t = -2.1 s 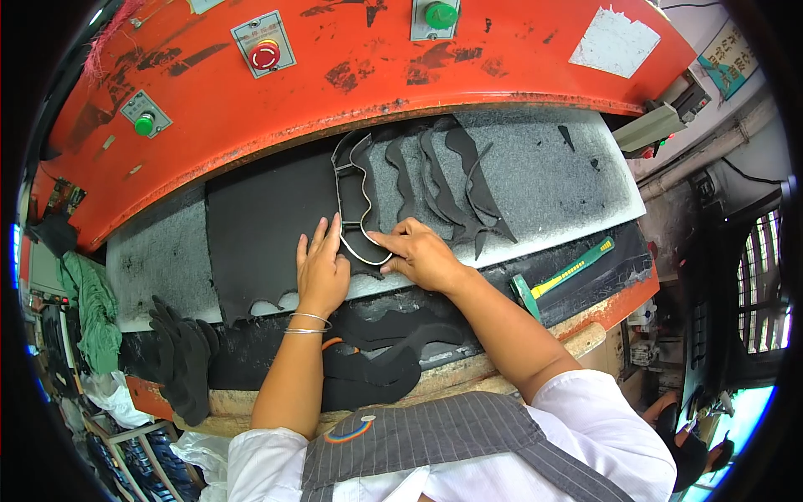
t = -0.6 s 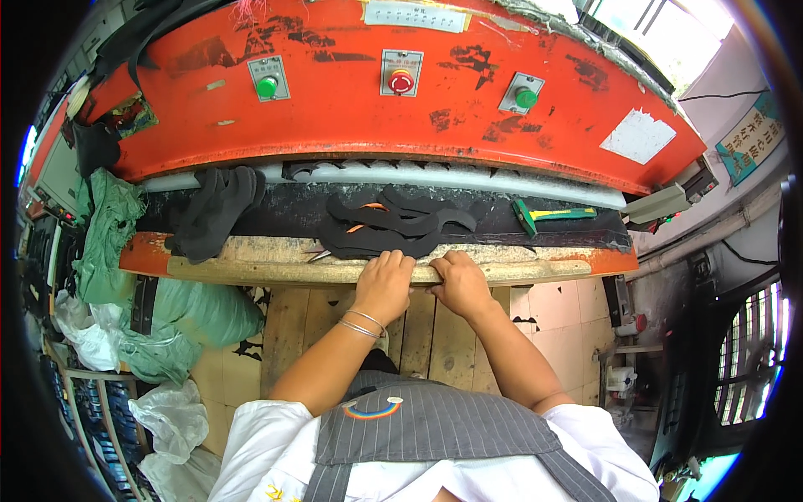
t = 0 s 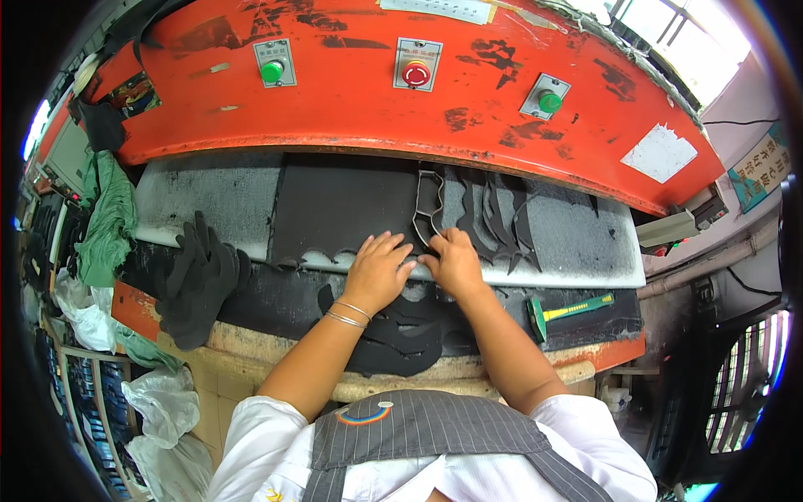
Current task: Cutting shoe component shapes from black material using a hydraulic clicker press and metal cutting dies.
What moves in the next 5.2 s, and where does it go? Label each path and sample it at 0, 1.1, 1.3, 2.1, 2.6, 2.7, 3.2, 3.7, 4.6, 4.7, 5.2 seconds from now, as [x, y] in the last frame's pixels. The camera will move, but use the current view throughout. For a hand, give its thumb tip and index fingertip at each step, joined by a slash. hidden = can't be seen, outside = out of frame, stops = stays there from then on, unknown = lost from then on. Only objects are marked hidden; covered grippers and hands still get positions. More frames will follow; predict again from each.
wavy metal cutting die: [429, 208] [426, 274] [442, 296] [403, 184] [401, 177] [399, 176] [397, 180] [396, 221] [388, 210] [388, 209] [384, 205]
sliding press table with wrapped handle: [383, 295] [383, 295] [383, 295] [383, 295] [383, 295] [383, 295] [383, 295] [383, 295] [371, 258] [371, 260] [376, 286]
left hand: [411, 269]/[411, 251] [429, 279]/[447, 279] [459, 322]/[459, 312] [343, 293]/[345, 245] [381, 225]/[377, 186] [374, 226]/[374, 186] [367, 232]/[373, 183] [276, 136]/[285, 140] [369, 368]/[365, 351] [367, 372]/[366, 350] [366, 273]/[367, 251]
right hand: [425, 257]/[435, 247] [446, 359]/[455, 315] [447, 390]/[446, 344] [392, 235]/[405, 206] [398, 236]/[413, 197] [398, 245]/[405, 204] [400, 244]/[401, 212] [592, 152]/[621, 143] [410, 369]/[415, 346] [411, 371]/[416, 350] [384, 254]/[395, 243]

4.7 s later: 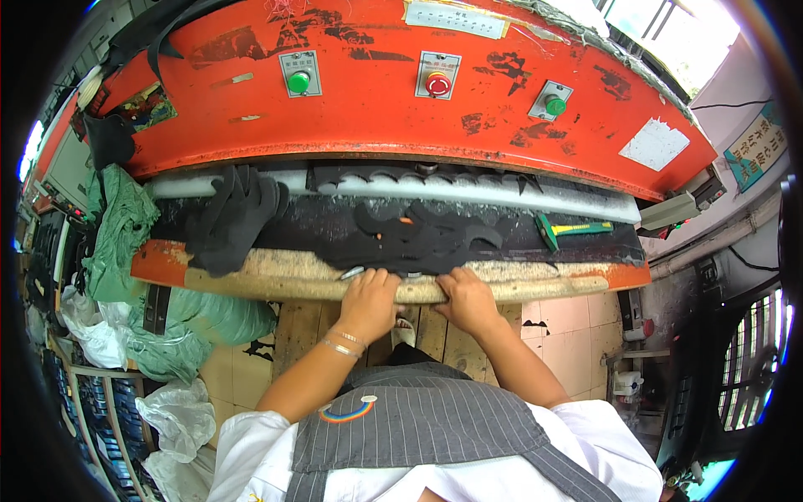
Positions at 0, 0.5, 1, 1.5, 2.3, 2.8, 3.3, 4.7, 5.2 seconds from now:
wavy metal cutting die: [411, 159] [407, 160] [406, 151] [466, 107] [501, 200] [528, 253] [538, 261] stops
sliding press table with wrapped handle: [391, 232] [392, 262] stops
thick stack of black cut pieces: [236, 218] [236, 218] [236, 218] [236, 218] [236, 218] [236, 218] [236, 218] [234, 247] [222, 253]
loose pile of black cut pieces: [408, 238] [408, 238] [408, 238] [408, 238] [408, 238] [431, 261] [428, 267] hidden hidden
left hand: [400, 307]/[398, 284] [395, 219]/[394, 201] unknown
right hand: [439, 307]/[443, 284] [408, 206]/[417, 196] [413, 199]/[423, 198] [486, 133]/[490, 141] [472, 276]/[465, 259] [550, 280]/[549, 269] [463, 274]/[442, 239] [231, 242]/[253, 242] [214, 256]/[234, 235]

